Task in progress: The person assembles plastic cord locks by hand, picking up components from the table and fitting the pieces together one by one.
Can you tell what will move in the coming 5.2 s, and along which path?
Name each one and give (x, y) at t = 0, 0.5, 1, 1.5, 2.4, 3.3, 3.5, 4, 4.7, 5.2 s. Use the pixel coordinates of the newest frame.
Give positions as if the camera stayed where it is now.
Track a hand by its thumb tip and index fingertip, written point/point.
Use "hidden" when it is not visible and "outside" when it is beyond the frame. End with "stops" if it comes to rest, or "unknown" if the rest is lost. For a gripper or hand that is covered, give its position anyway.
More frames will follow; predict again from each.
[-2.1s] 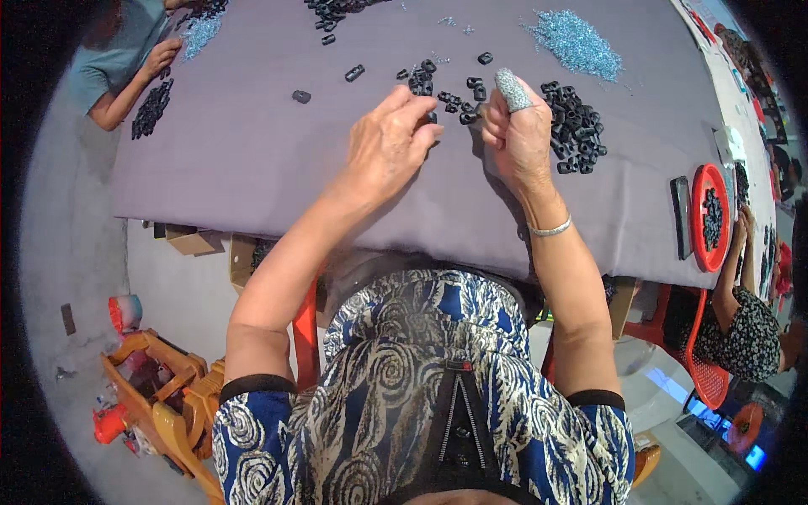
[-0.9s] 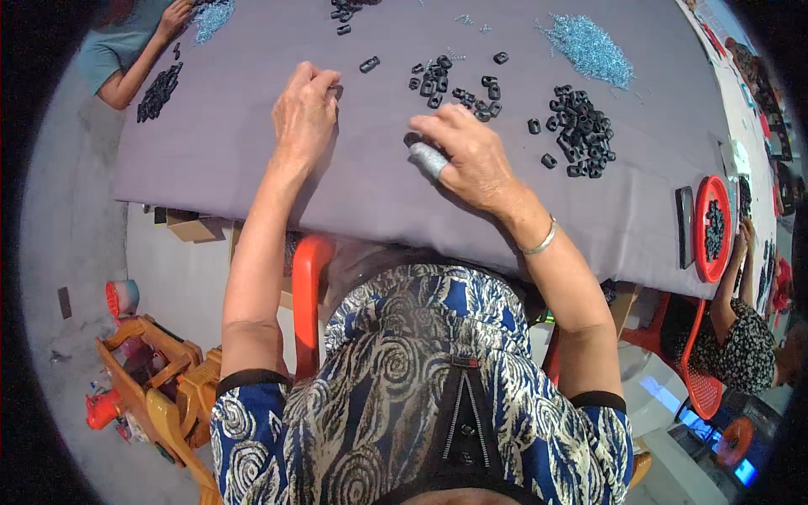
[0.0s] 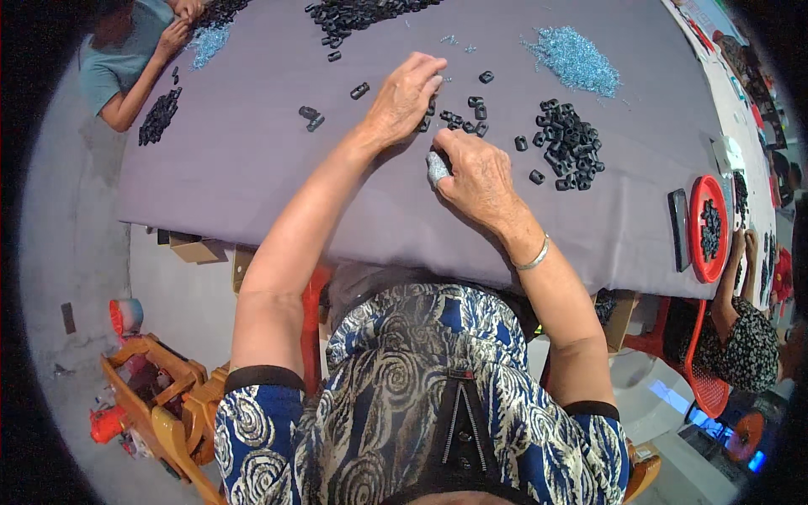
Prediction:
black cord lock: (360, 91) (360, 91) hidden hidden (301, 124) (293, 150) stops
left hand: (437, 77)/(442, 62) (463, 107)/(471, 96) (369, 74)/(371, 58) (335, 101)/(338, 96) (300, 135)/(296, 119) (422, 144)/(427, 128) (421, 141)/(425, 124) (426, 134)/(438, 126) (419, 129)/(428, 128) (418, 126)/(426, 127)
right hand: (446, 164)/(446, 151) (443, 172)/(445, 164) (436, 177)/(436, 169) (437, 175)/(438, 168) (486, 139)/(493, 130) (487, 130)/(481, 121) (485, 134)/(479, 126) (482, 139)/(478, 129) (475, 150)/(477, 140) (490, 127)/(489, 119)

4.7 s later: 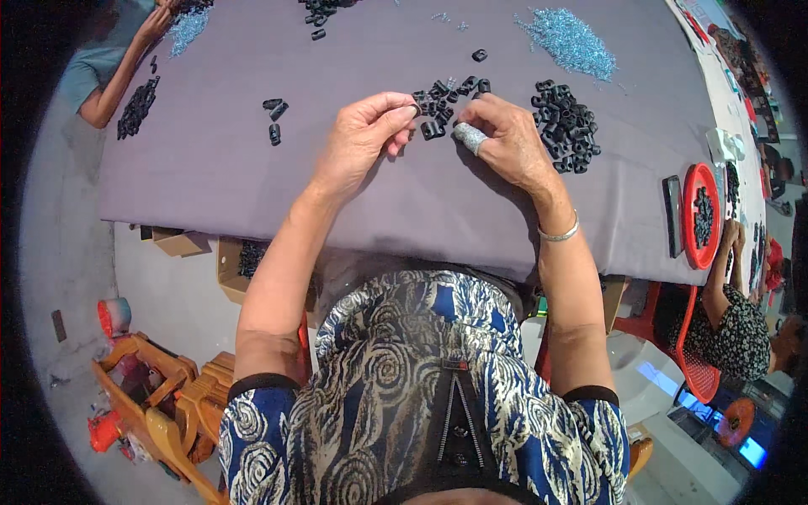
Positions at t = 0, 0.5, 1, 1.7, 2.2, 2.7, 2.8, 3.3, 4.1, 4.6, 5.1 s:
black cord lock plunger: (415, 110) (412, 107) (414, 107) (424, 105) (423, 102) (422, 102) (423, 102) (422, 102) (406, 94) stops
left hand: (408, 108)/(417, 107) (407, 106)/(415, 107) (410, 107)/(418, 109) (420, 110)/(429, 111) (415, 108)/(424, 103) (415, 108)/(425, 104) (415, 108)/(425, 104) (414, 106)/(424, 101) (400, 96)/(407, 94) stops
right hand: (467, 130)/(468, 120) (483, 107)/(482, 99) (488, 95)/(483, 83) (472, 83)/(462, 74) (459, 101)/(451, 82) (443, 114)/(434, 92) (439, 117)/(430, 96) (433, 117)/(429, 98) (473, 114)/(468, 102) (460, 106)/(450, 91) (464, 104)/(456, 90)

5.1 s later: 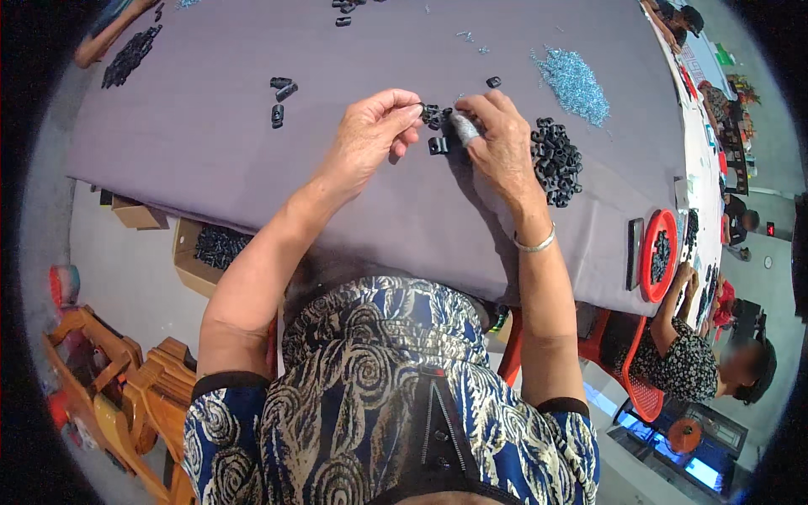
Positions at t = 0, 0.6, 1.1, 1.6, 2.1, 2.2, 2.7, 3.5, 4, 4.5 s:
black cord lock plunger: (422, 106) (422, 107) (426, 119) (429, 122) (433, 126) (433, 127) (435, 129) (437, 132) (443, 139) (445, 142)
black cord lock body: hidden hidden hidden (459, 144) (468, 162) (469, 165) (477, 181) (471, 179) (453, 140) (454, 145)
left hand: (416, 109)/(421, 108) (415, 110)/(421, 109) (421, 120)/(427, 120) (423, 121)/(428, 122) (426, 128)/(431, 125) unknown
right hand: (469, 126)/(465, 110) (484, 135)/(484, 124) (478, 149)/(464, 129) (469, 164)/(466, 151) (486, 204)/(476, 181) (486, 207)/(474, 183) (493, 191)/(488, 173) (483, 193)/(481, 181) (457, 138)/(456, 135) (461, 138)/(460, 139)

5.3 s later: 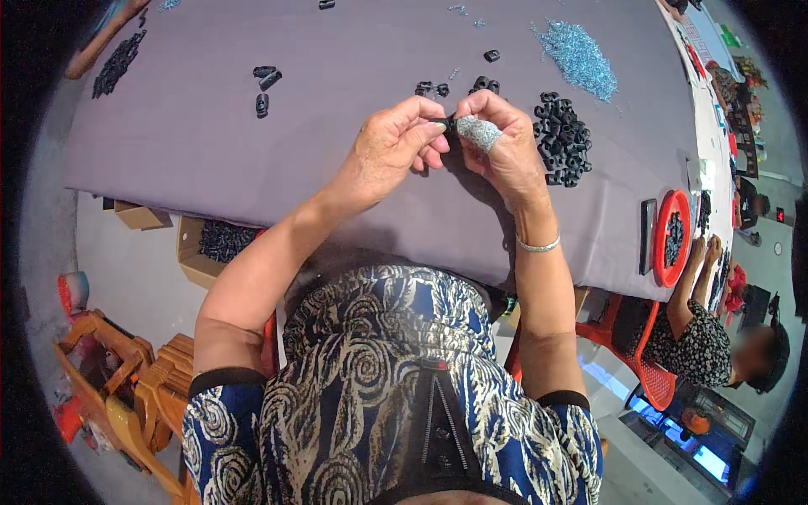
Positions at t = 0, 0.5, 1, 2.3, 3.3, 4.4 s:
right hand: (460, 119)/(461, 122) (460, 121)/(461, 121) (463, 119)/(461, 122) (460, 119)/(462, 123) (451, 132)/(453, 135) (471, 108)/(433, 137)

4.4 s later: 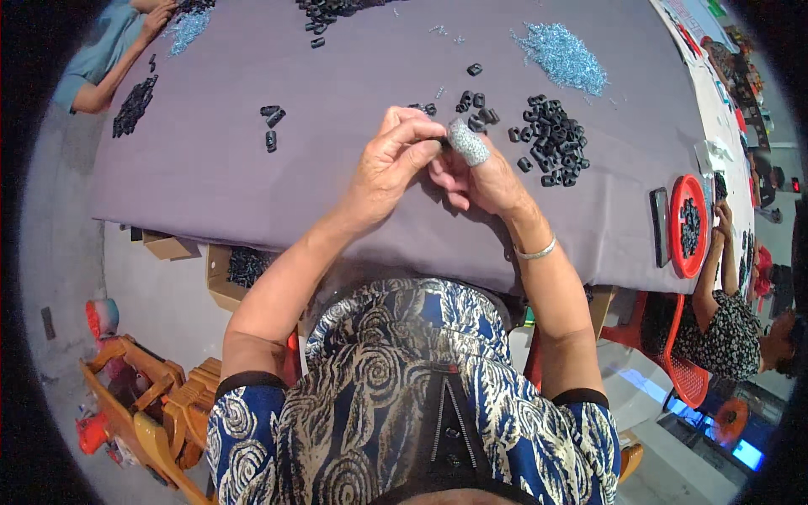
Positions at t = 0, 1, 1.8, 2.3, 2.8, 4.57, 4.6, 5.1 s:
black cord lock plunger: (441, 141) hidden hidden hidden hidden (301, 108) stops
black cord lock body: (446, 143) hidden hidden hidden hidden (307, 106) stops
left hand: (432, 145)/(445, 139) (448, 165)/(460, 149) (434, 154)/(443, 149) (439, 159)/(448, 151) (444, 160)/(453, 148) (361, 110)/(363, 95) (367, 112)/(369, 98) (427, 153)/(429, 127)
right hand: (454, 122)/(426, 155) (452, 145)/(453, 174) (446, 130)/(433, 168) (441, 141)/(443, 176) (441, 140)/(440, 173) (446, 156)/(443, 140) (445, 157)/(443, 141) (440, 143)/(448, 134)

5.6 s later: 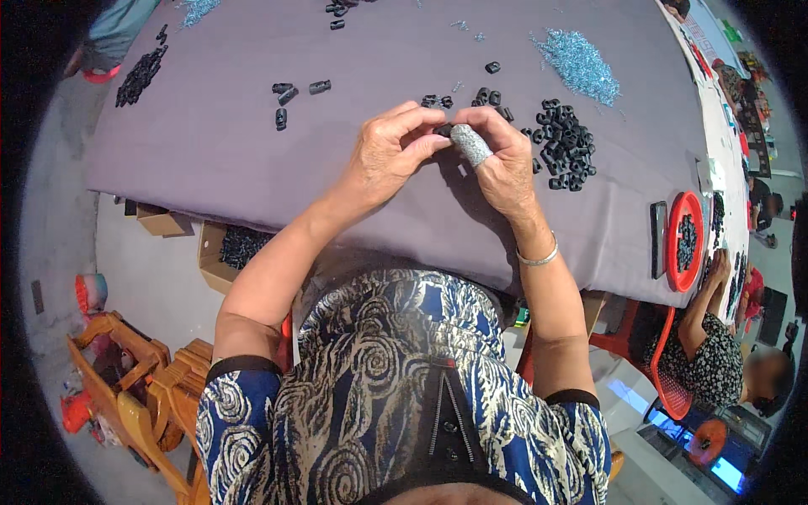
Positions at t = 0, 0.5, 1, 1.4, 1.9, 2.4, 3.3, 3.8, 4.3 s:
black cord lock plunger: (444, 130) (443, 128) (441, 125) (447, 136) (433, 121) (431, 112) stops
black cord lock body: hidden hidden hidden hidden hidden hidden (444, 85) (452, 92) (436, 114)
left hand: (442, 142)/(443, 126) (440, 135)/(444, 122) (438, 131)/(445, 116) (436, 129)/(442, 121) (424, 114)/(433, 118) (421, 108)/(430, 108) (417, 108)/(423, 105) (418, 109)/(426, 106) (422, 114)/(428, 110)
right hand: (453, 135)/(456, 128) (454, 138)/(453, 122) (446, 142)/(442, 115) (435, 150)/(457, 130) (489, 111)/(483, 94) (474, 92)/(464, 84) (466, 92)/(451, 79) (465, 96)/(459, 81) (448, 124)/(446, 108)

